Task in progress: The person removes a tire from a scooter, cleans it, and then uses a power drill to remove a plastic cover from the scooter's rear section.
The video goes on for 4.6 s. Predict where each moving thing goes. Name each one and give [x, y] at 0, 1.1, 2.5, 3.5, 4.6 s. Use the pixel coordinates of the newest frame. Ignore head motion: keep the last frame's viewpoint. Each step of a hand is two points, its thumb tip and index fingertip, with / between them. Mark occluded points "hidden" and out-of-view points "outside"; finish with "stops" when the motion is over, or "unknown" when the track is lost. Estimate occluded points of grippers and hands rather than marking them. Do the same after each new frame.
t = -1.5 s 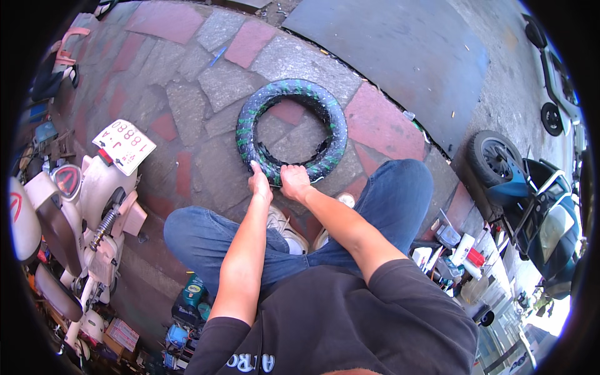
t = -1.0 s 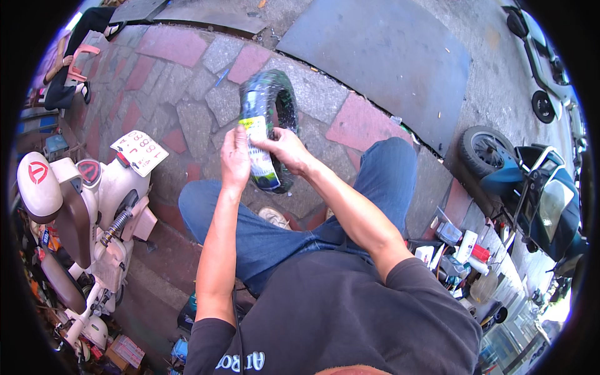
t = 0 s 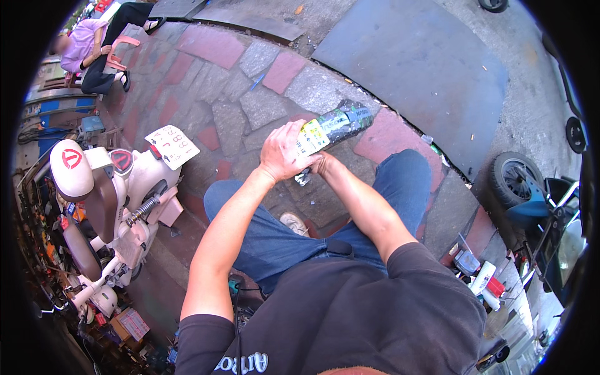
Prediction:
black scooter tire: [328, 133] [328, 128] [308, 129] [317, 154] [321, 125]
green-black foil tire wrapper: [328, 131] [328, 126] [308, 129] [317, 154] [326, 120]
left hand: [319, 155]/[305, 121] [323, 146]/[303, 115] [302, 117]/[281, 102] [300, 152]/[278, 124] [325, 134]/[311, 98]
right hand: [286, 145]/[282, 144] [281, 148]/[283, 135] [329, 157]/[340, 169] [302, 155]/[293, 156] [301, 159]/[315, 154]

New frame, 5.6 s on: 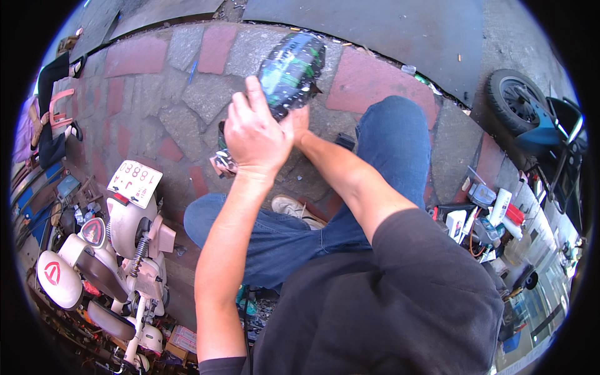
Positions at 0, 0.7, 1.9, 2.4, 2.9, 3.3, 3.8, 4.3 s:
black scooter tire: [279, 94] [266, 105] [273, 111] [269, 117] [264, 110] [264, 98] [282, 97] [280, 90]
green-black foil tire wrapper: [283, 84] [266, 99] [267, 97] [265, 98] [255, 95] [262, 81] [279, 74] [280, 76]
left hand: [286, 112]/[250, 78] [256, 99]/[220, 76] [239, 121]/[234, 124] [224, 107]/[224, 105] [228, 148]/[187, 151] [284, 118]/[224, 118] [260, 116]/[245, 106] [234, 108]/[226, 103]
right hand: [272, 112]/[275, 101] [251, 116]/[244, 117] [262, 124]/[261, 109] [256, 137]/[262, 115] [261, 97]/[262, 85] [261, 84]/[262, 89] [289, 75]/[284, 79] [542, 118]/[543, 115]

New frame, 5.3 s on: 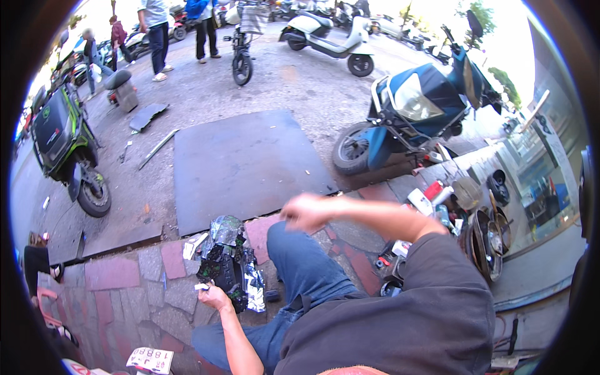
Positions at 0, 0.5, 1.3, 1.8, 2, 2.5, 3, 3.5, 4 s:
black scooter tire: [228, 267] [228, 271] [234, 248] [251, 213] [261, 207] [277, 219] [255, 198] [175, 294] [176, 303]
green-black foil tire wrapper: [228, 258] [216, 263] [200, 257] [194, 232] [205, 219] [214, 223] stops
small black spacer block: [288, 289] [288, 289] [288, 289] [288, 289] [288, 289] [288, 289] [288, 289] [288, 289] [278, 314]
left hand: [207, 282]/[207, 282] [222, 279]/[220, 276] [167, 272]/[170, 272] [177, 262]/[174, 265] [194, 228]/[169, 235] [248, 189]/[225, 181] [208, 233]/[226, 227] [157, 299]/[152, 307] [176, 297]/[157, 307]
right hand: [290, 228]/[284, 216] [225, 276]/[234, 250] [238, 251]/[236, 232] [258, 201]/[261, 192] [267, 186]/[273, 182] [302, 191]/[300, 193] [300, 173]/[289, 174] [242, 272]/[251, 266] [284, 315]/[281, 315]

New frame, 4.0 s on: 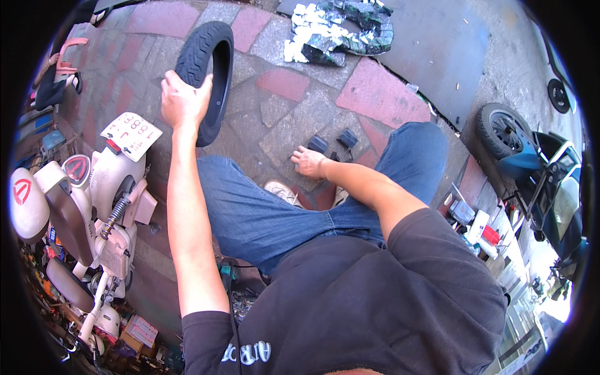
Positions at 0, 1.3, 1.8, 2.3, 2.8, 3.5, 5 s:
black scooter tire: [204, 82] [193, 93] [192, 93] [252, 94] [256, 77] [274, 71] [274, 71]
green-black foil tire wrapper: [337, 30] [428, 52] [434, 53] stops
left hand: [209, 75]/[175, 77] [187, 91]/[157, 99] [189, 96]/[159, 104] [279, 126]/[251, 91] [268, 135]/[279, 106] [228, 150]/[211, 131] [267, 357]/[280, 353]
right hand: [305, 170]/[303, 167] [457, 95]/[460, 84] [335, 102]/[337, 89] [334, 90]/[335, 86] [344, 87]/[346, 84] [358, 95]/[357, 83] [262, 175]/[272, 158]

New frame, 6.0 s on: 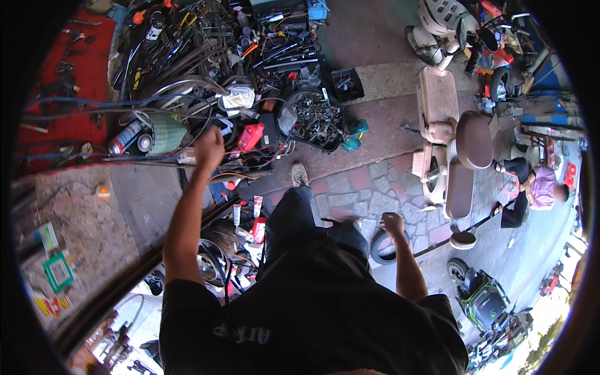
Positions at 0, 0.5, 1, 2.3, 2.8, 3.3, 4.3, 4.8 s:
cordless power drill: [156, 26] [156, 26] [156, 26] [156, 26] [156, 26] [157, 22] [346, 138] [359, 252]
bunch of long metal tire tools: [183, 75] [196, 70] [181, 76] [182, 76] [172, 79] [159, 87] [192, 76] [238, 50]
left hand: [221, 134]/[219, 138] [176, 68]/[169, 82] [176, 72]/[171, 87] [174, 75]/[171, 85] [180, 73]/[179, 84] [181, 77]/[177, 85] [163, 74]/[157, 85] [244, 83]/[235, 81]
right hand: [380, 218]/[381, 220] [371, 193]/[374, 201] [222, 34]/[224, 34] [360, 171]/[357, 176] [287, 91]/[291, 91] [156, 39]/[152, 34] [333, 145]/[341, 154] [349, 251]/[347, 263]

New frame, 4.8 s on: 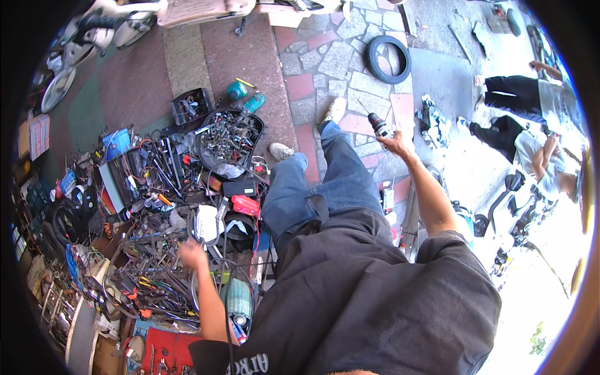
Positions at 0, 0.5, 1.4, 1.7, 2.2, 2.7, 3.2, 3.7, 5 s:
cordless power drill: [381, 128] [367, 102] [343, 57] [337, 67] [332, 68] stops
small thin hand tool: hidden hidden hidden hidden hidden [302, 36] [294, 32] [292, 26] [290, 25]
left hand: [191, 241]/[190, 247] [327, 155]/[324, 148] [301, 51]/[296, 51] [289, 35]/[286, 38] [286, 30]/[285, 31] [301, 38]/[302, 41] [276, 40]/[270, 40] [280, 48]/[273, 47] [271, 16]/[272, 17]
right hand: [377, 139]/[391, 140] [366, 111]/[376, 113] [341, 61]/[342, 61] [333, 75]/[334, 74] [313, 49]/[316, 50] [306, 25]/[299, 32] [295, 36]/[293, 34] [295, 33]/[296, 31] [288, 26]/[291, 28]

